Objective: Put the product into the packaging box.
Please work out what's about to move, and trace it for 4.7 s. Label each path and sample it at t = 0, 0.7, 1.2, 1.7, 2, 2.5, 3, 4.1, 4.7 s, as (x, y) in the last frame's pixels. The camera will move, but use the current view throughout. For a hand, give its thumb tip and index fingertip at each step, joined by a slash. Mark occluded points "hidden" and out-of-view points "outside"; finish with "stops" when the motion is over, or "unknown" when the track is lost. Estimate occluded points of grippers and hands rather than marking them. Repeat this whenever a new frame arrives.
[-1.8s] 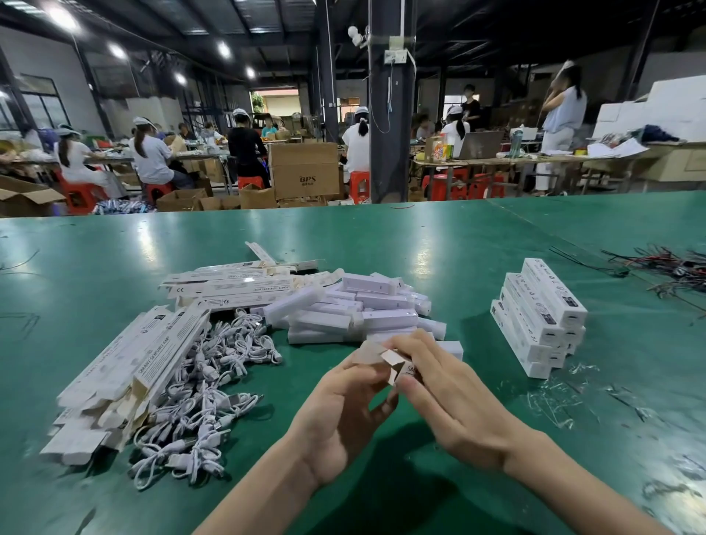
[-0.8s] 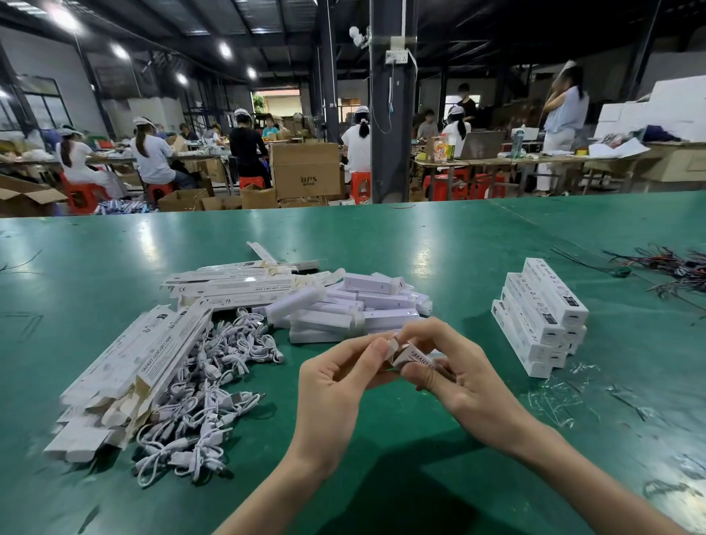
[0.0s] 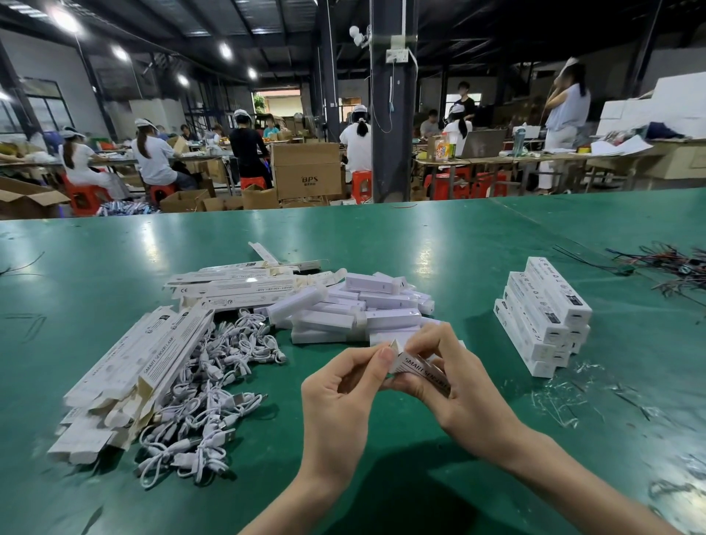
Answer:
white printed packaging box: (424, 371) (420, 370) (406, 374) (405, 342) (537, 261) (537, 291) hidden (537, 288) (537, 288)
white printed packaging box: hidden hidden hidden hidden hidden hidden hidden (305, 326) (393, 411)
left hand: (389, 356)/(399, 350) (397, 360)/(406, 347) (381, 348)/(387, 343) (375, 353)/(363, 310) (356, 343)/(348, 310) (365, 351)/(372, 325) (363, 354)/(367, 329) (308, 307)/(305, 295) (422, 383)/(403, 330)
right hand: (392, 375)/(411, 360) (396, 374)/(407, 360) (376, 386)/(372, 348) (398, 360)/(392, 327) (519, 244)/(538, 235) (526, 273)/(537, 270) (505, 269)/(520, 252) (394, 358)/(389, 354) (401, 357)/(370, 347)

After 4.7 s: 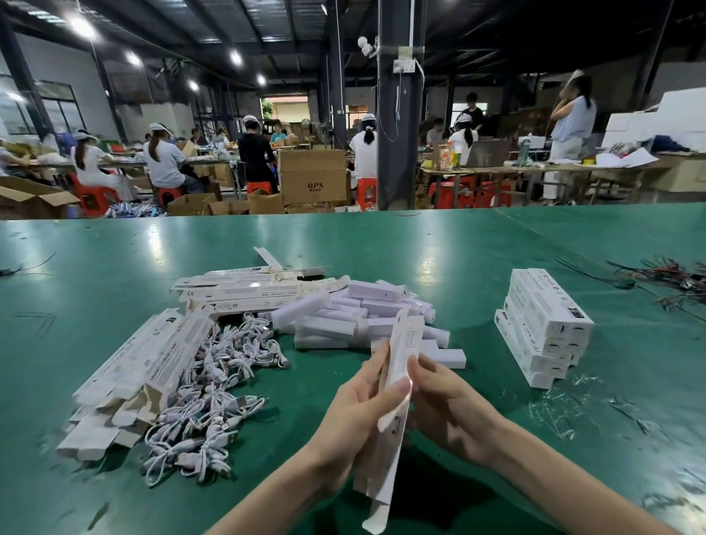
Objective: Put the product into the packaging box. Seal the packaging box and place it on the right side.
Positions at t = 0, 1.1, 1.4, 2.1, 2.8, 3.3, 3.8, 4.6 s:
white printed packaging box: (392, 417) (411, 354) (414, 358) (407, 357) (412, 364) (397, 367) (407, 359) (418, 355)
wrapped pale lavender light bar: (300, 309) (300, 309) (300, 309) (300, 309) (300, 309) (300, 309) (300, 309) (327, 325)
left hand: (420, 390)/(403, 338) (398, 372)/(389, 320) (385, 357)/(401, 339) (377, 343)/(384, 338) (384, 365)/(389, 362) (366, 348)/(366, 351) (355, 366)/(365, 382) (319, 335)/(337, 318)
right hand: (401, 364)/(371, 354) (400, 372)/(394, 315) (398, 375)/(392, 325) (397, 379)/(388, 329) (394, 384)/(390, 330) (383, 390)/(383, 332) (393, 375)/(386, 330) (403, 368)/(389, 329)

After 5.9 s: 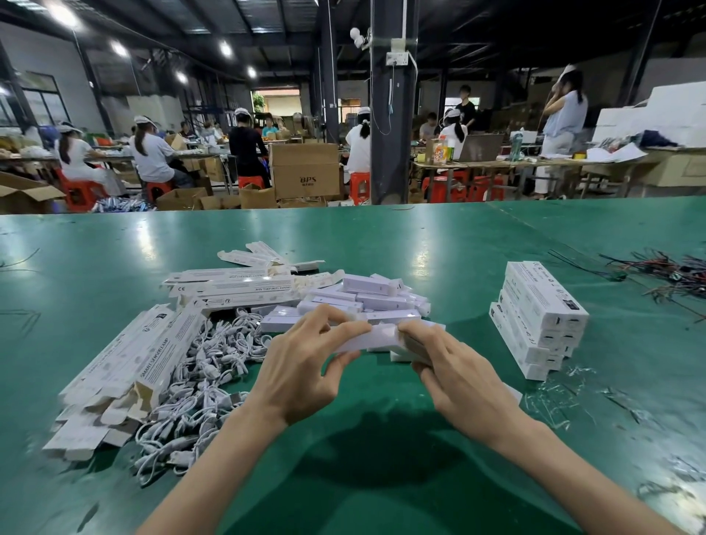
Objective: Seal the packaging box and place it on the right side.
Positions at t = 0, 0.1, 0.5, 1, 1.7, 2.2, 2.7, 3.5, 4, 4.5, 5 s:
white printed packaging box: (450, 364) (448, 364) (448, 368) (453, 379) (454, 380) (454, 374) (456, 379) (446, 370) (445, 379) (433, 362) (422, 362)
wrapped pale lavender light bar: (364, 339) (361, 340) (359, 343) (351, 354) (353, 358) (360, 351) (374, 358) hidden hidden hidden hidden
left hand: (353, 353)/(368, 329) (351, 355)/(366, 329) (346, 357)/(365, 334) (348, 362)/(367, 343) (349, 365)/(370, 344) (355, 357)/(371, 336) (362, 360)/(378, 340) (396, 359)/(395, 333) (420, 390)/(394, 354) (343, 322)/(338, 309) (273, 414)/(269, 401)
right hand: (418, 368)/(398, 329) (417, 370)/(397, 330) (414, 376)/(394, 334) (414, 385)/(384, 343) (414, 390)/(387, 348) (414, 386)/(388, 345) (412, 387)/(386, 343) (406, 374)/(397, 321) (422, 399)/(396, 342) (416, 377)/(405, 332) (400, 374)/(392, 334)

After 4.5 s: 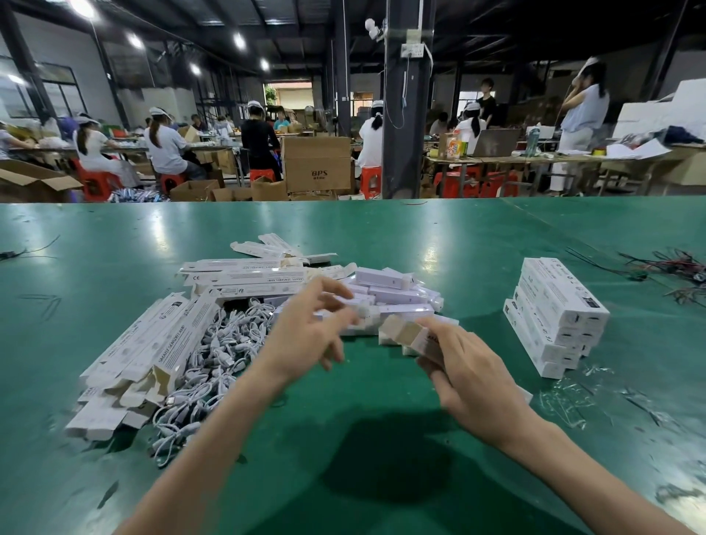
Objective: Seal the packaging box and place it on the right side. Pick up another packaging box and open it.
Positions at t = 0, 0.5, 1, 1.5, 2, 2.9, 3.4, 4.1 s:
white printed packaging box: (447, 356) (436, 356) (437, 357) (441, 354) (441, 358) (424, 354) (438, 344) (449, 376)
coiled white USB cable: hidden hidden (311, 323) (348, 333) (350, 332) (369, 329) (357, 317) (388, 339)
left hand: (357, 314)/(352, 301) (285, 403)/(281, 390) (303, 295)/(308, 301) (357, 350)/(355, 324) (354, 334)/(360, 322) (371, 324)/(364, 338) (358, 312)/(354, 311) (388, 342)/(390, 328)
right hand: (429, 371)/(419, 326) (413, 367)/(407, 327) (412, 364)/(406, 331) (416, 362)/(409, 327) (420, 367)/(409, 330) (402, 363)/(397, 328) (417, 353)/(419, 325) (416, 377)/(398, 339)

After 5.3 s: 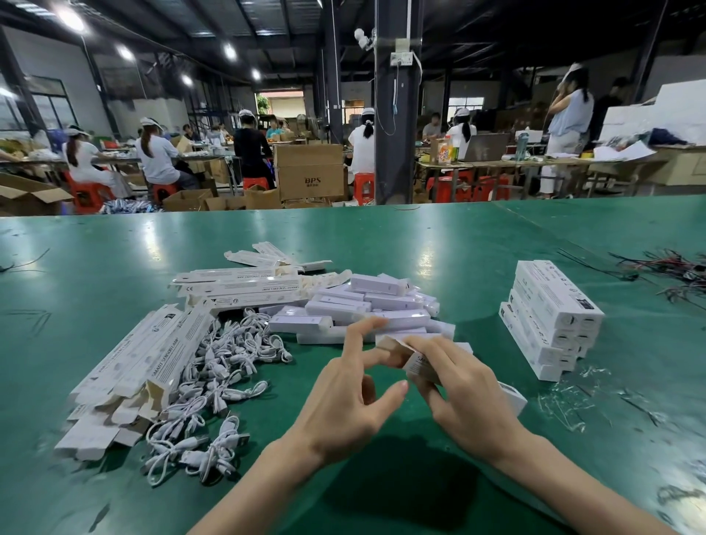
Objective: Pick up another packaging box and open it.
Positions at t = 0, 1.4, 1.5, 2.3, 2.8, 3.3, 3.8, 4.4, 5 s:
white printed packaging box: (452, 378) (418, 357) (419, 357) (427, 363) (430, 358) (429, 362) (432, 359) (426, 354) (425, 361)
left hand: (404, 381)/(392, 327) (401, 349)/(418, 337) (402, 351)/(417, 337) (404, 354)/(401, 341) (404, 351)/(412, 337) (400, 353)/(405, 345) (414, 364)/(413, 335) (394, 349)/(400, 352) (387, 354)/(390, 356)
right hand: (417, 382)/(399, 342) (410, 368)/(399, 331) (406, 369)/(401, 330) (406, 367)/(398, 347) (413, 366)/(420, 331) (407, 371)/(413, 342) (412, 364)/(423, 336) (408, 363)/(427, 339) (412, 368)/(429, 341)

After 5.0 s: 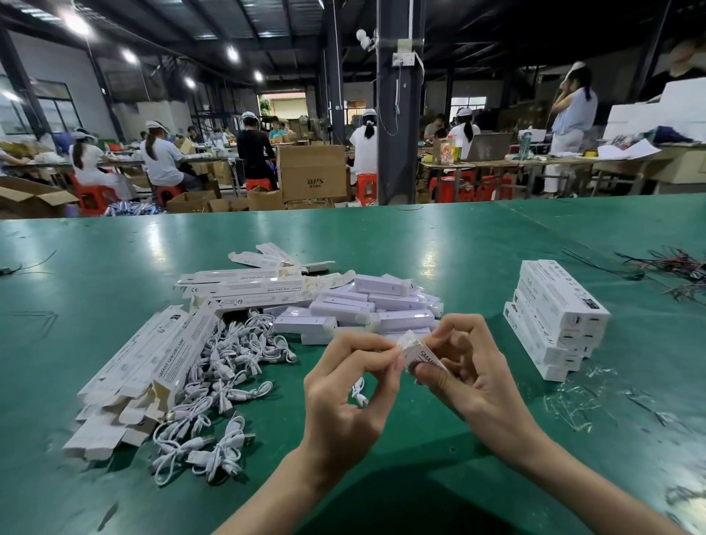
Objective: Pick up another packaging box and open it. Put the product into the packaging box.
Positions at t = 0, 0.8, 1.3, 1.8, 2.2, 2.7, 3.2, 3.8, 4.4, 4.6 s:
white printed packaging box: (430, 362) (460, 393) (449, 378) (450, 382) (447, 374) (467, 394) (467, 401) (462, 401) (467, 399) (459, 402)
left hand: (392, 355)/(395, 356) (402, 350)/(422, 333) (411, 363)/(420, 345) (395, 355)/(410, 349) (401, 352)/(384, 325) (400, 350)/(408, 331) (409, 348)/(412, 335) (405, 354)/(405, 362) (413, 364)/(419, 351) (400, 355)/(403, 344)
right hand: (417, 368)/(435, 341) (422, 366)/(429, 339) (416, 375)/(423, 347) (421, 377)/(424, 350) (412, 373)/(408, 342) (419, 362)/(415, 336) (422, 363)/(420, 335) (413, 374)/(418, 345) (415, 364)/(425, 336) (407, 378)/(422, 337)

